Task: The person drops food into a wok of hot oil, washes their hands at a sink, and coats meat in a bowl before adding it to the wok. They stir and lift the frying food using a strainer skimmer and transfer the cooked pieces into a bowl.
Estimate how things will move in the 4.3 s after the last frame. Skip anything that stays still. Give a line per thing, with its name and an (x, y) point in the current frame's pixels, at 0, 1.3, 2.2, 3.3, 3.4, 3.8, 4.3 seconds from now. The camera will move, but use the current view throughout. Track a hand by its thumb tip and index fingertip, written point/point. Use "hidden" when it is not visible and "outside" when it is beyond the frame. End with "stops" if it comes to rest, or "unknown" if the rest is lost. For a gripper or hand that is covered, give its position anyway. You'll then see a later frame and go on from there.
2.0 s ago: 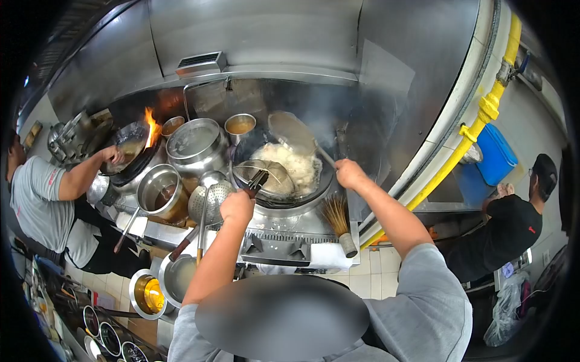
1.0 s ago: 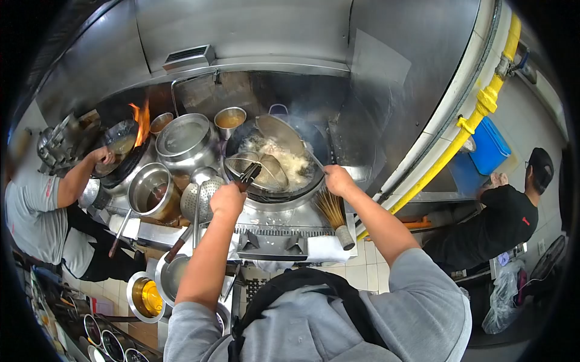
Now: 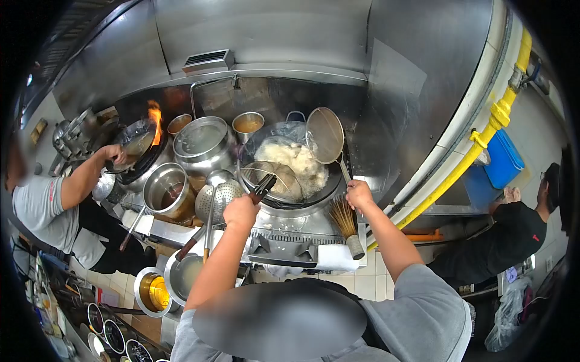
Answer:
fine mesh skimmer with metal handle: (325, 135) (315, 139) (304, 138) (306, 149) (299, 146) (306, 129) (313, 122)
right hand: (349, 189)/(347, 184) (369, 194)/(367, 190) (343, 183)/(340, 179) (356, 197)/(351, 193) (341, 196)/(338, 192) (351, 181)/(350, 175) (358, 172)/(353, 170)

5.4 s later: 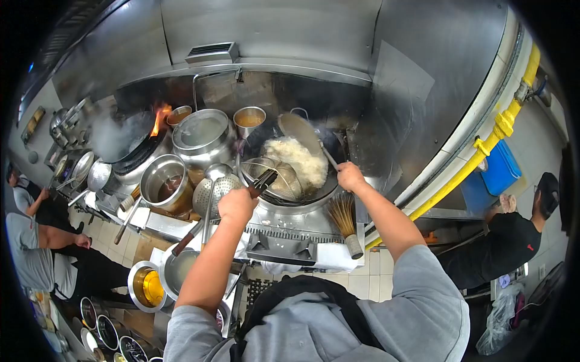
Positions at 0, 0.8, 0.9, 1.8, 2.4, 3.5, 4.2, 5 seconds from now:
fine mesh skimmer with metal handle: (300, 135) (306, 161) (297, 157) (311, 144) (308, 121) (310, 165) (289, 150) (310, 120)
wire strainer with wooden handle: (272, 179) (269, 173) (271, 172) (279, 176) (281, 177) (272, 171) (282, 172) (278, 148)
browned fried meat pieces: (299, 158) (299, 156) (298, 152) (318, 141) (307, 141) (305, 154) (305, 145) (324, 116)
left hand: (256, 202)/(246, 195) (255, 186)/(247, 182) (257, 189)/(248, 184) (254, 200)/(246, 194) (263, 202)/(247, 196) (259, 181)/(248, 177) (267, 193)/(256, 191) (273, 190)/(275, 193)
right hand: (345, 173)/(339, 166) (346, 185)/(346, 190) (338, 183)/(335, 188) (349, 190)/(347, 192) (348, 171)/(346, 169) (355, 184)/(352, 188) (332, 178)/(335, 180) (366, 177)/(364, 174)

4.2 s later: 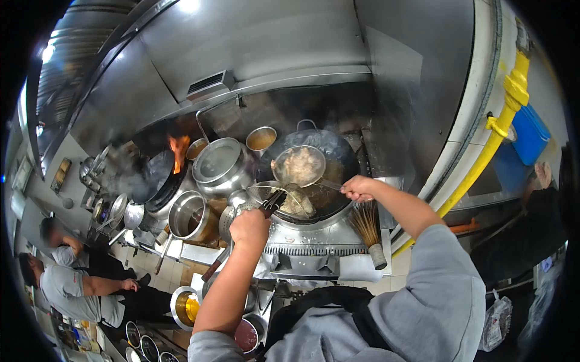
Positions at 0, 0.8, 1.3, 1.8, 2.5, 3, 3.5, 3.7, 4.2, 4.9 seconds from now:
fine mesh skimmer with metal handle: (300, 167) (307, 135) (305, 154) (303, 120) (288, 146) (191, 212) (185, 213) stops
wire strainer with wooden handle: (279, 199) (279, 171) (249, 177) (276, 173) (230, 191) (188, 210) (181, 213) (178, 214) (228, 189) (286, 193)
long steel ladle: (237, 201) (237, 201) (237, 201) (237, 201) (237, 201) (237, 201) (237, 201) (200, 228) (284, 146) (300, 203)
browned fried meat pieces: (299, 167) (297, 138) (249, 176) (275, 175) (222, 193) (176, 214) (171, 215) (168, 217) (222, 190) (276, 193)
left hand: (266, 223)/(257, 222) (279, 215)/(281, 218) (252, 227)/(256, 226) (278, 224)/(280, 223) (230, 253)/(237, 248) (189, 262)/(195, 256) (179, 255)/(186, 254) (177, 252)/(182, 251) (245, 247)/(248, 245) (288, 247)/(294, 245)
right hand: (342, 191)/(346, 193) (366, 190)/(365, 185) (340, 191)/(339, 188) (358, 173)/(356, 155) (320, 211)/(321, 205) (214, 251)/(216, 248) (223, 268)/(231, 280) (219, 249)/(226, 253) (333, 222)/(333, 202) (358, 223)/(342, 230)

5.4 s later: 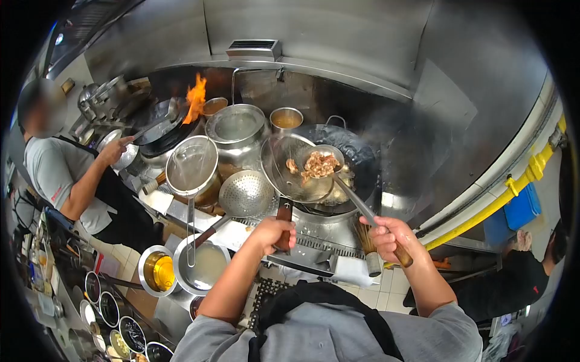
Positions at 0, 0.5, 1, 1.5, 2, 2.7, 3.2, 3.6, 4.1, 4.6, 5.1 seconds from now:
wire strainer with wooden handle: (296, 167) (284, 179) (200, 167) (185, 164) stops
long steel ladle: (339, 181) (309, 183) (303, 162) (268, 186) (161, 354) hidden hidden hidden outside (215, 221) (269, 205)
small steel bowl: hidden hidden hidden hidden outside outside outside outside outside outside (67, 314)
browned fried meat pieces: (318, 166) (287, 168) (278, 146) (240, 173) outside hidden hidden outside outside outside (67, 314)
left hand: (295, 228)/(296, 228) (263, 234)/(271, 235) (185, 222)/(196, 222) (157, 219)/(159, 226) outside outside outside outside outside unknown
right hand: (376, 219)/(367, 219) (364, 217)/(346, 222) (352, 209)/(330, 209) (347, 244)/(324, 244) outside unknown

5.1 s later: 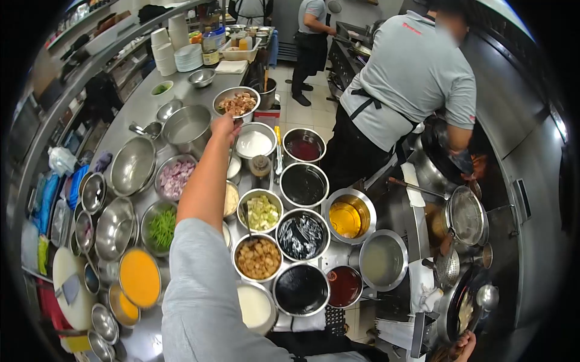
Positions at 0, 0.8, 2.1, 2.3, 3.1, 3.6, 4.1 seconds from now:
fine mesh skimmer with metal handle: (465, 220) (465, 220) (465, 220) (465, 220) (500, 317) (482, 312) (492, 311)
long steel ladle: (484, 308) (484, 325) (451, 261) stops
small steel bowl: (237, 104) (214, 103) stops
browned fried meat pieces: (237, 104) (214, 103) (214, 103) (214, 103) hidden hidden hidden
left hand: (232, 113)/(233, 115) (224, 114)/(225, 115) (443, 339)/(447, 326) (450, 278)/(445, 271) (451, 249)/(448, 253) (456, 313)/(457, 308) (427, 343)/(426, 338)
right hand: (471, 328)/(470, 336) (472, 338)/(470, 341) (435, 279)/(447, 277) (434, 279)/(445, 278) (471, 353)/(474, 350) (461, 354)/(461, 350) outside/(469, 357)

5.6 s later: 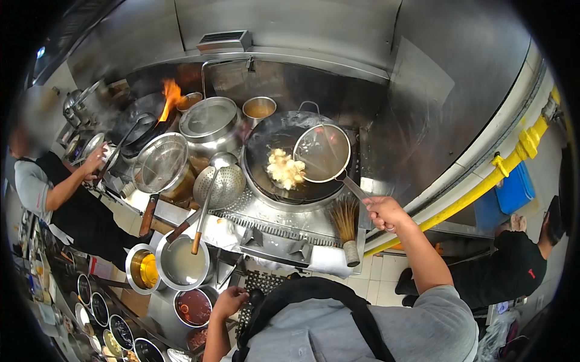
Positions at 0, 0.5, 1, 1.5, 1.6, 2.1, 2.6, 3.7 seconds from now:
fine mesh skimmer with metal handle: (323, 153) (330, 134) (329, 138) (331, 150) (332, 157) (335, 153) (267, 145) (292, 131)
left hand: (247, 295)/(245, 294) (247, 289)/(245, 287) (247, 293)/(243, 291) (252, 296)/(249, 294) (255, 297)/(252, 294) (252, 292)/(249, 292) (248, 294)/(246, 292) (136, 237)/(145, 238)
right hand: (370, 208)/(365, 202) (370, 194)/(367, 185) (367, 201)/(365, 190) (365, 210)/(362, 200) (360, 214)/(357, 208) (372, 217)/(369, 209) (321, 200)/(315, 195) (326, 209)/(327, 197)

